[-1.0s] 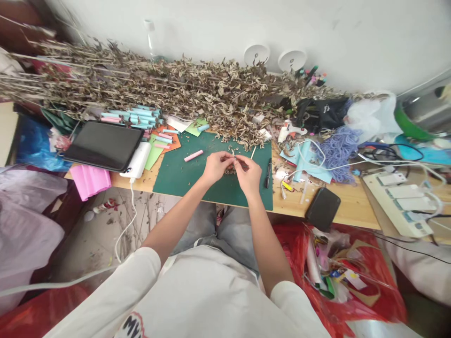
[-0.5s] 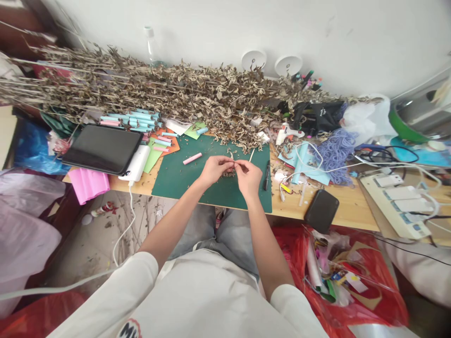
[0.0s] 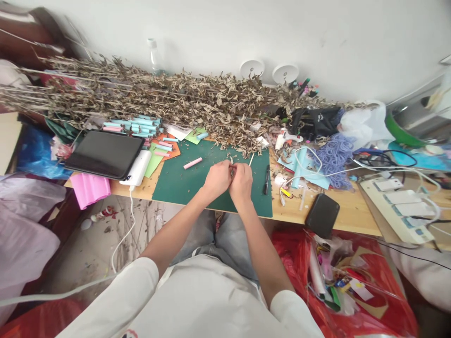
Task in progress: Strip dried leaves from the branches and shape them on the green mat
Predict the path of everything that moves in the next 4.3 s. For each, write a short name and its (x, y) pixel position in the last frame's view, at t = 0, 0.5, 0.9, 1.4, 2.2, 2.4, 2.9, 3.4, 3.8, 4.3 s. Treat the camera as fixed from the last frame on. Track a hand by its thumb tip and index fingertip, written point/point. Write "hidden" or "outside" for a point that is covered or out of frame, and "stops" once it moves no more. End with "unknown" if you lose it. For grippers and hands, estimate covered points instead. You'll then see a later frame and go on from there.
left hand: (229, 169)/(232, 169) (227, 167)/(230, 167) (228, 163)/(230, 162) (229, 166)/(232, 165) (228, 164)/(228, 163) (225, 160)/(225, 157) (227, 161)/(231, 158) (228, 164)/(231, 162) (229, 164)/(229, 164) (228, 165)/(229, 169)

